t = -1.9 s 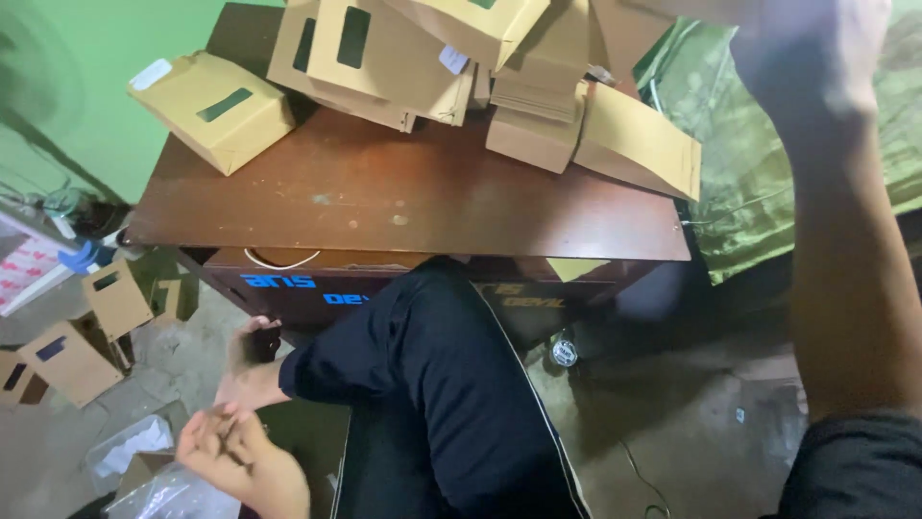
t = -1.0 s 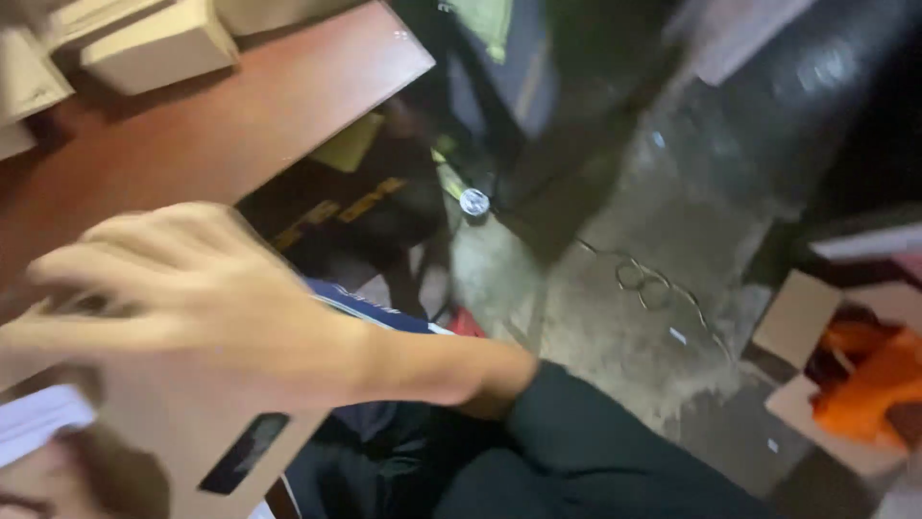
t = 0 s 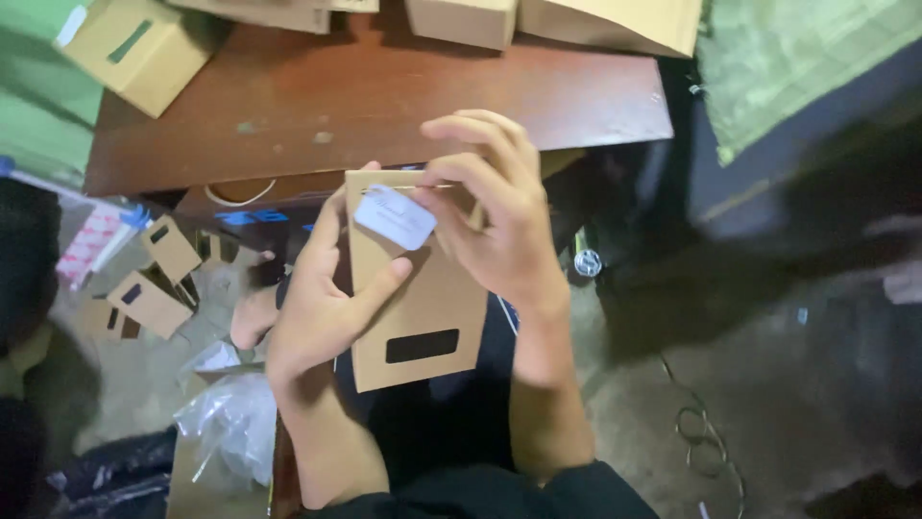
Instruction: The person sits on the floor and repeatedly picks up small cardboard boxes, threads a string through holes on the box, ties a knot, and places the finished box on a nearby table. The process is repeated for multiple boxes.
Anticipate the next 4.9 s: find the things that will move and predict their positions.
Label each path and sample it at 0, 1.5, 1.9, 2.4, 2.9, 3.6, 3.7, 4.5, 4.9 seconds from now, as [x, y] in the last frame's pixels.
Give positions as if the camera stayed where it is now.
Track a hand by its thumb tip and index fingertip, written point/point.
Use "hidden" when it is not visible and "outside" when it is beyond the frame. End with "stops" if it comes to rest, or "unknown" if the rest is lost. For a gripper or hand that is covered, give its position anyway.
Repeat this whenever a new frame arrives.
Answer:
brown cardboard window box: [418, 281] [387, 265] [385, 337] [374, 331] [376, 335] [373, 333] [377, 334] [384, 335] [387, 328]
small white paper tag: [395, 218] [363, 229] [353, 356] [361, 340] [359, 343] hidden hidden [366, 341] [374, 329]
jute string: [425, 187] [425, 193] [400, 246] [370, 244] [376, 248] [369, 259] [376, 263] [365, 253] [378, 228]
left hand: [400, 271]/[369, 176] [364, 269]/[345, 196] [385, 278]/[366, 213] [367, 257]/[359, 228] [365, 262]/[364, 245] [367, 273]/[360, 263] [368, 274]/[363, 266] [350, 248]/[341, 245] [362, 232]/[364, 227]
right hand: [415, 191]/[427, 181] [462, 184]/[458, 157] [409, 244]/[424, 171] [384, 255]/[384, 238] [393, 248]/[389, 238] [376, 266]/[371, 256] [387, 266]/[382, 256] [385, 262]/[375, 247] [392, 222]/[386, 213]

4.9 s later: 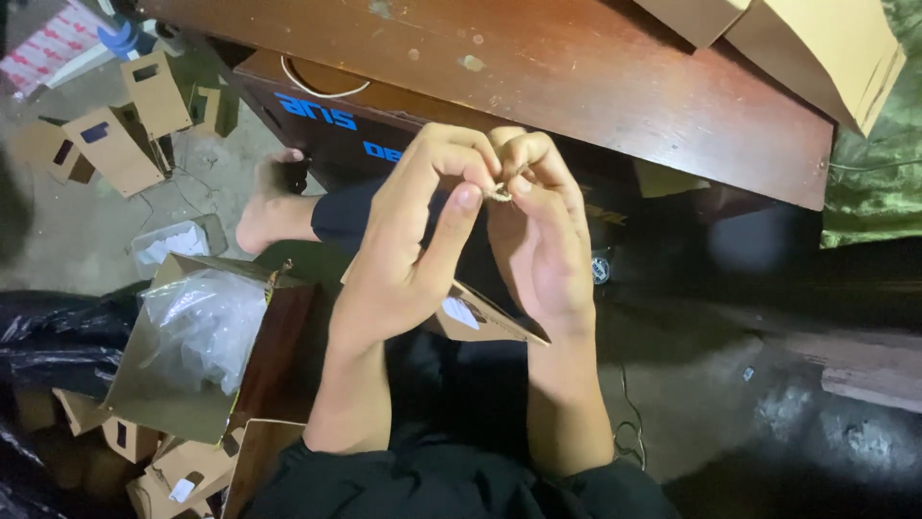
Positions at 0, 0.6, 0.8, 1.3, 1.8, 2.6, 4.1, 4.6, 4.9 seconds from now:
brown cardboard window box: [475, 314] [446, 298] [452, 258] [428, 241] [446, 298] [439, 349] [372, 364] [229, 327] [116, 215]
small white paper tag: [460, 311] [487, 284] [510, 229] [466, 199] [486, 236] [506, 357] [629, 142] hidden hidden
jute string: [498, 192] [556, 175] [504, 122] [434, 89] [368, 126] [370, 247] [506, 249] [423, 255] hidden
left hand: [483, 193]/[487, 187] [456, 276]/[496, 227] [444, 215]/[469, 179] [410, 177]/[429, 144] [438, 217]/[451, 193] [419, 278]/[436, 281] [335, 308]/[345, 294] [192, 298]/[194, 283] [65, 232]/[64, 226]
right hand: [514, 190]/[510, 175] [651, 126]/[647, 111] [643, 139]/[705, 95] [506, 189]/[510, 179] [514, 267]/[533, 275] [529, 379]/[526, 391] [612, 142]/[612, 139] [634, 112]/[615, 95] [596, 160]/[575, 147]

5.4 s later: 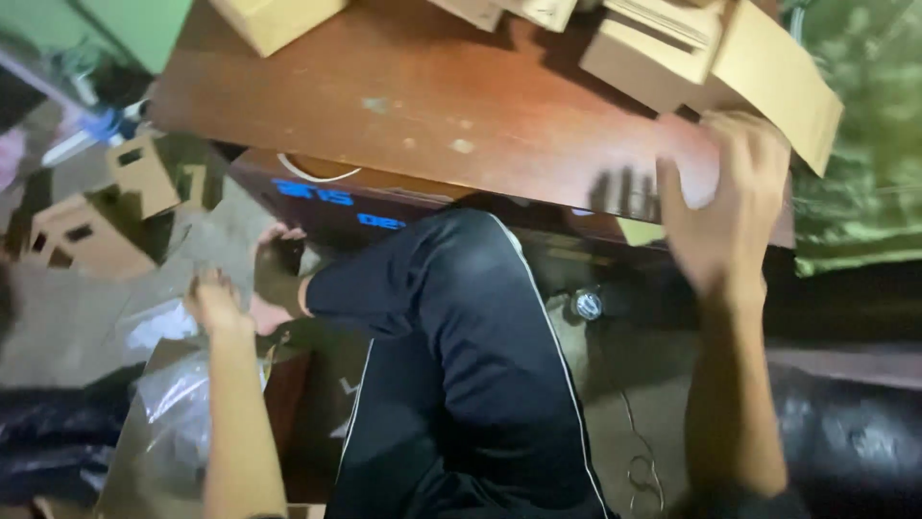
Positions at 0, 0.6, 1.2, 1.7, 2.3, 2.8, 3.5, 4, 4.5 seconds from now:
brown cardboard window box: [771, 84] [779, 98] [710, 265] [644, 371] [521, 320] [530, 390] [500, 395] [494, 394] [491, 378]
small white paper tag: hidden hidden hidden hidden hidden [601, 406] [591, 393] [584, 385] [579, 369]
jute string: hidden hidden hidden [705, 293] [700, 270] [558, 329] [534, 350] [525, 339] [522, 334]
left hand: [204, 277]/[198, 269] [247, 327]/[234, 312] [550, 313]/[547, 199] [597, 378]/[569, 294] [466, 345]/[443, 276] [552, 363]/[547, 333] [516, 372]/[515, 348] [505, 360]/[512, 335] [515, 347]/[484, 320]
right hand: [669, 171]/[700, 132] [760, 181]/[812, 121] [739, 251]/[826, 260] [684, 291]/[740, 258] [764, 229]/[750, 228] [599, 349]/[584, 339] [551, 349]/[552, 348] [537, 347]/[540, 335] [536, 341]/[543, 332]

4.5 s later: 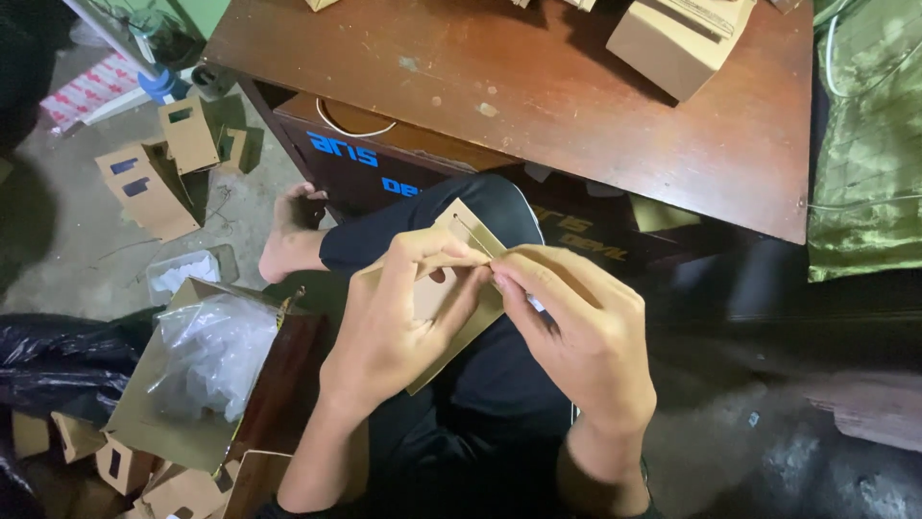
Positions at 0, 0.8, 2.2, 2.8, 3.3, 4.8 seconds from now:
brown cardboard window box: [454, 296] [423, 279] [373, 320] [376, 307] [320, 340] [347, 341]
small white paper tag: [536, 301] hidden hidden [431, 280] [443, 308] hidden
jute string: [488, 265] [486, 285] [492, 159] [380, 213] [338, 171] [500, 268]
left hand: [483, 280]/[455, 248] [472, 276]/[469, 241] [416, 246]/[432, 187] [384, 259]/[411, 182] [339, 275]/[355, 204] [340, 333]/[348, 262]
right hand: [501, 275]/[505, 262] [484, 294]/[495, 297] [610, 242]/[601, 216] [461, 272]/[466, 266] [454, 330]/[452, 337] [600, 161]/[582, 160]

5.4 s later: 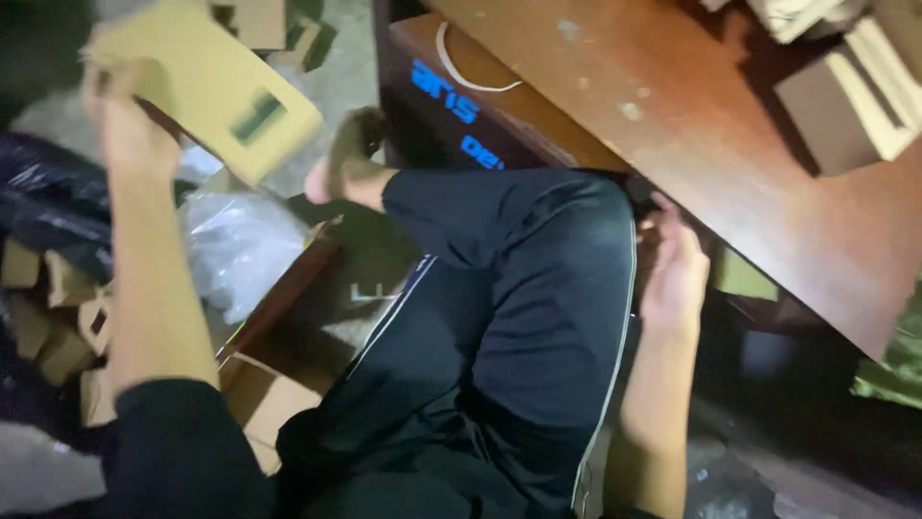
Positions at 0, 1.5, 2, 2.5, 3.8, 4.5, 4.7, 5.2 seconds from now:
brown cardboard window box: [209, 89] [424, 187] stops
brown cardboard window box: hidden hidden [639, 369] [604, 396] [563, 424] [544, 427] [539, 422] [535, 417]
small white paper tag: hidden hidden [703, 273] [576, 334] [584, 352] [561, 349] [554, 340] [533, 319]
jute string: hidden hidden [781, 359] [644, 308] [616, 307] [595, 308] [589, 306] [577, 320]
left hand: [138, 73]/[122, 43] [297, 214]/[296, 187] [587, 286]/[606, 113] [554, 317]/[574, 307] [600, 319]/[626, 310] [579, 308]/[588, 310] [579, 305]/[587, 306] [570, 298]/[566, 315]

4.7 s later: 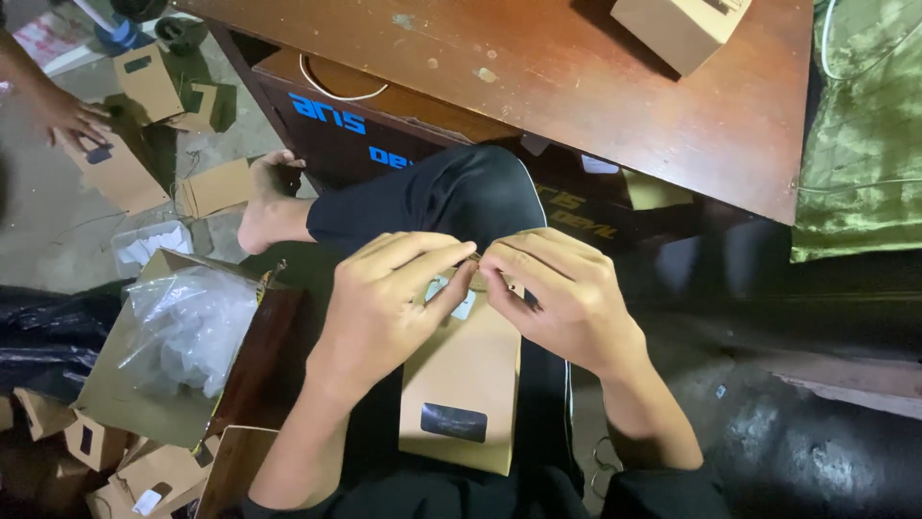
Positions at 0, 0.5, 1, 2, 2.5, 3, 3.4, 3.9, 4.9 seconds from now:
brown cardboard window box: [461, 375] [455, 371] [461, 376] [456, 371] [457, 369] [452, 374] [454, 383] [447, 381] [193, 297]
small white paper tag: [455, 298] [431, 285] [463, 306] [464, 325] [536, 314] [602, 298] [586, 303] [587, 218] hidden
jute string: [477, 258] [470, 274] [488, 268] [435, 193] [411, 232] [438, 263] [437, 276] [549, 289] [357, 194]
left hand: [468, 260]/[474, 259] [462, 257]/[461, 273] [483, 281]/[487, 292] [435, 327]/[443, 291] [452, 315]/[465, 296] [437, 311]/[449, 294] [434, 319]/[438, 301] [424, 316]/[428, 291] [108, 295]/[101, 254]
right hand: [495, 251]/[486, 264] [484, 250]/[473, 263] [504, 259]/[494, 264] [493, 315]/[502, 299] [574, 296]/[560, 314] [647, 305]/[613, 331] [610, 316]/[596, 324] [611, 223]/[604, 230] [614, 140]/[614, 121]

